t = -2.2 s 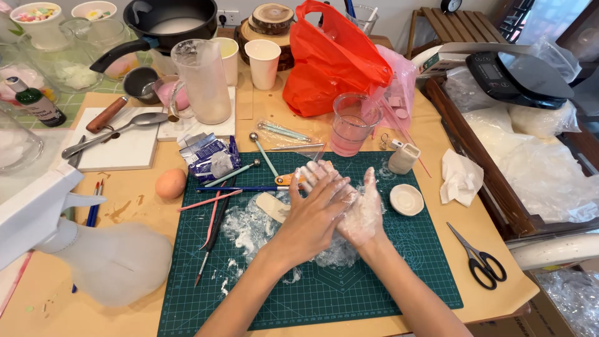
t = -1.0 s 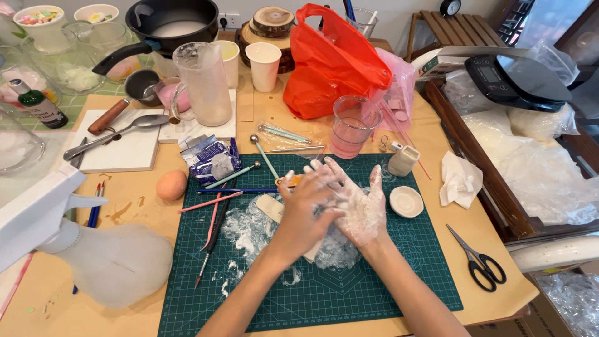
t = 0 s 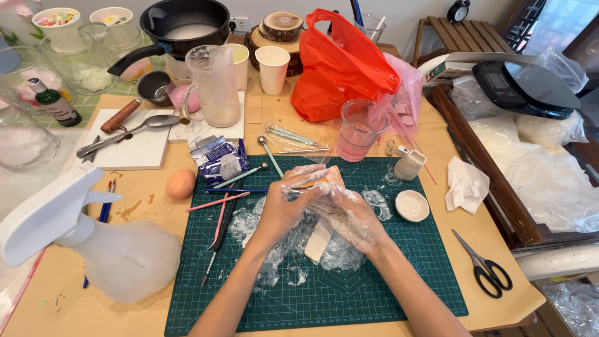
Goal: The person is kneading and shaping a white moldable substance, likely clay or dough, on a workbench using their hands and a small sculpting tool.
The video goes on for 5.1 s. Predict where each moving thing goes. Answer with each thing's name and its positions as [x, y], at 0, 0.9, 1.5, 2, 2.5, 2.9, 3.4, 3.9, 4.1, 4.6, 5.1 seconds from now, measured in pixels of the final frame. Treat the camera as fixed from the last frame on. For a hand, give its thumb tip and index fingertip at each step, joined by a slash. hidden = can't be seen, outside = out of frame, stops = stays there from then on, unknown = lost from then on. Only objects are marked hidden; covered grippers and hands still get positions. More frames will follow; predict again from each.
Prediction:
small white clay ball: [322, 188] [319, 191] [322, 188] [327, 188] [342, 194] [337, 200] [321, 189] [323, 194] [322, 193] hidden hidden
left hand: [323, 192]/[326, 174] [314, 188]/[322, 183] [324, 202]/[323, 183] [313, 198]/[315, 171] [302, 209]/[299, 201] [301, 189]/[301, 186] [317, 193]/[315, 174] [322, 206]/[317, 190] [321, 202]/[320, 187] [317, 197]/[319, 189] [318, 212]/[315, 199]
right hand: [336, 189]/[316, 188] [330, 193]/[312, 191] [334, 190]/[315, 188] [334, 189]/[322, 180] [339, 203]/[339, 193] [334, 211]/[335, 197] [331, 194]/[320, 191] [333, 191]/[323, 189] [334, 189]/[319, 187] [331, 196]/[326, 192] [327, 201]/[325, 195]

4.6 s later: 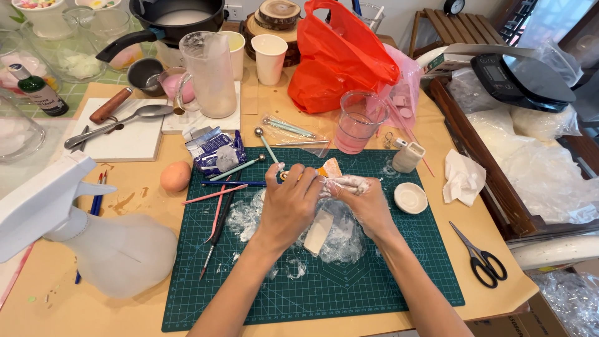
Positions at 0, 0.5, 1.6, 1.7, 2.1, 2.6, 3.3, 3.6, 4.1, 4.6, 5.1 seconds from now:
left hand: [316, 189]/[319, 180] [317, 204]/[314, 191] [312, 187]/[310, 183] [312, 189]/[310, 185] [291, 172]/[287, 168] [298, 199]/[293, 185] [311, 183]/[306, 164] [321, 193]/[321, 179] [326, 190]/[330, 179] [331, 196]/[328, 175] [316, 187]/[311, 174]
right hand: [330, 188]/[324, 184] [325, 193]/[324, 187] [322, 197]/[321, 186] [321, 199]/[321, 189] [376, 155]/[386, 131] [350, 170]/[338, 165] [349, 168]/[335, 162] [332, 187]/[321, 183] [336, 184]/[324, 175] [344, 175]/[331, 179] [362, 162]/[313, 167]

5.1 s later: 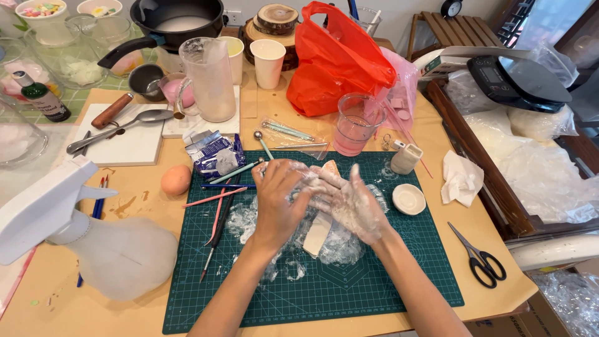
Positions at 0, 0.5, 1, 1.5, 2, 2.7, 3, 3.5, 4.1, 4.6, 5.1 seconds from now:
small white clay ball: [334, 196] [334, 196] [334, 196] [334, 196] [334, 196] [334, 196] [334, 196] [334, 196] [334, 196] [334, 196] [335, 183]
left hand: [313, 189]/[308, 177] [364, 232]/[370, 202] [359, 220]/[361, 187] [362, 231]/[358, 194] [374, 248]/[374, 216] [373, 238]/[372, 208] [364, 228]/[371, 209] [315, 173]/[319, 172] [324, 183]/[330, 180] [296, 166]/[307, 166] [305, 175]/[308, 165]
right hand: [357, 164]/[310, 170] [390, 165]/[330, 163] [390, 164]/[330, 162] [412, 165]/[346, 153] [417, 164]/[351, 151] [414, 162]/[346, 150] [404, 163]/[344, 153] [372, 156]/[358, 147] [329, 194]/[323, 171] [337, 206]/[338, 185] [338, 191]/[331, 174]

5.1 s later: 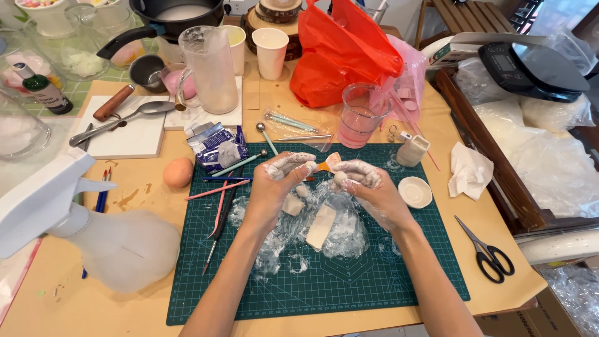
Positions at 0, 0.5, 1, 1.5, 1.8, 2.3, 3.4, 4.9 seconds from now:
small white clay ball: [341, 177] [335, 188] [333, 190] [331, 189] [328, 184] hidden hidden [364, 160]
small white clay ball: [311, 166] [324, 175] [329, 183] [330, 181] [326, 176] [322, 179] [326, 179] [366, 151]
straight pink sculpting tool: [218, 190] [218, 190] [218, 190] [218, 190] [218, 190] [218, 190] [218, 190] [234, 187]
left hand: [309, 168]/[312, 158] [321, 178]/[326, 168] [328, 191]/[327, 180] [325, 188]/[328, 175] [321, 181]/[326, 171] [325, 184]/[328, 174] [325, 183]/[328, 175] [222, 181]/[222, 179]
right hand: [343, 184]/[336, 167] [346, 186]/[331, 188] [343, 187]/[329, 188] [337, 183]/[323, 186] [347, 186]/[325, 180] [328, 190]/[315, 180] [333, 185]/[316, 180] [377, 152]/[359, 147]

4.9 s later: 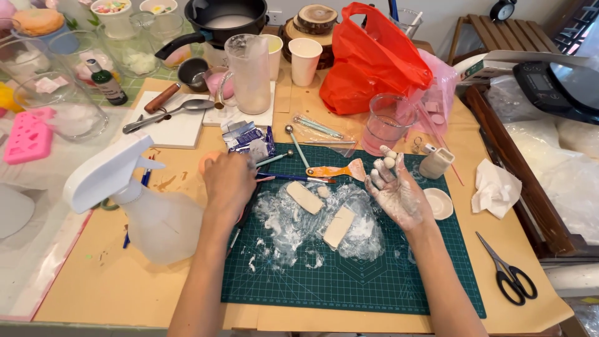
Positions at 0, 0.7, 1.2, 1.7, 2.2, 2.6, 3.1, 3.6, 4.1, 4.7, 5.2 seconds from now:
small white clay ball: [389, 163] [382, 164] [377, 166] [374, 167] [380, 163] [370, 164] [377, 166] [381, 162] [356, 171] [355, 175] [360, 174]
small white clay ball: [392, 154] [383, 158] [381, 158] [377, 160] [385, 157] [375, 160] [381, 159] [385, 155] [359, 164] stops
straight pink sculpting tool: [261, 180] [302, 128] [302, 202] [302, 202] [302, 202] [302, 202] [302, 202] hidden hidden hidden hidden
curved pink sculpting tool: [247, 200] [247, 200] [258, 182] [270, 164] [383, 83] [385, 84] [390, 97] [341, 136] [316, 157] [316, 156] [321, 159]
left hand: [250, 173]/[251, 171] [303, 128]/[302, 119] [252, 179]/[249, 180] [261, 176]/[260, 157] [387, 84]/[393, 75] [391, 89]/[387, 90] [390, 111]/[379, 107] [338, 131]/[342, 136] [323, 156]/[325, 160] [325, 155]/[327, 162] [329, 158]/[330, 162]
right hand: [403, 156]/[385, 151] [394, 158]/[377, 154] [390, 160]/[371, 152] [386, 165]/[368, 156] [396, 160]/[377, 153] [387, 162]/[369, 153] [393, 161]/[376, 155] [395, 158]/[377, 154] [369, 165]/[350, 160] [366, 169]/[349, 163] [366, 170]/[352, 162]

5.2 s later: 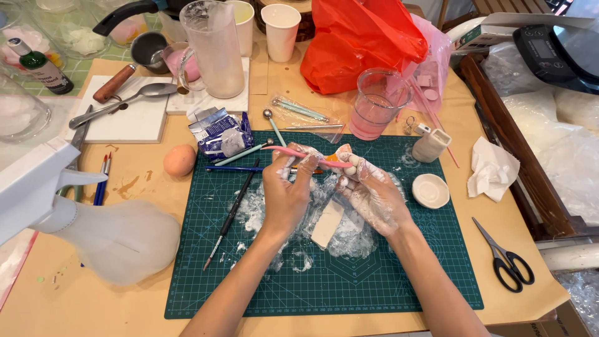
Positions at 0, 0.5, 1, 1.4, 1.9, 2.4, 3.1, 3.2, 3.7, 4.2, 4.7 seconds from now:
small white clay ball: [350, 169] [348, 170] [347, 171] [350, 173] [351, 174] [350, 181] [348, 191] [347, 193] [346, 193] [342, 195] [337, 197]
small white clay ball: [354, 160] [354, 162] [355, 164] [358, 169] [357, 171] [357, 179] [349, 183] [347, 184] [346, 186] [343, 188] [337, 190]
right hand: [357, 165]/[341, 155] [363, 171]/[342, 155] [367, 174]/[341, 154] [373, 169]/[346, 153] [369, 173]/[345, 153] [367, 184]/[347, 147] [351, 198]/[344, 153] [351, 199]/[344, 153] [349, 201]/[343, 152] [346, 205]/[338, 157] [342, 207]/[335, 158]

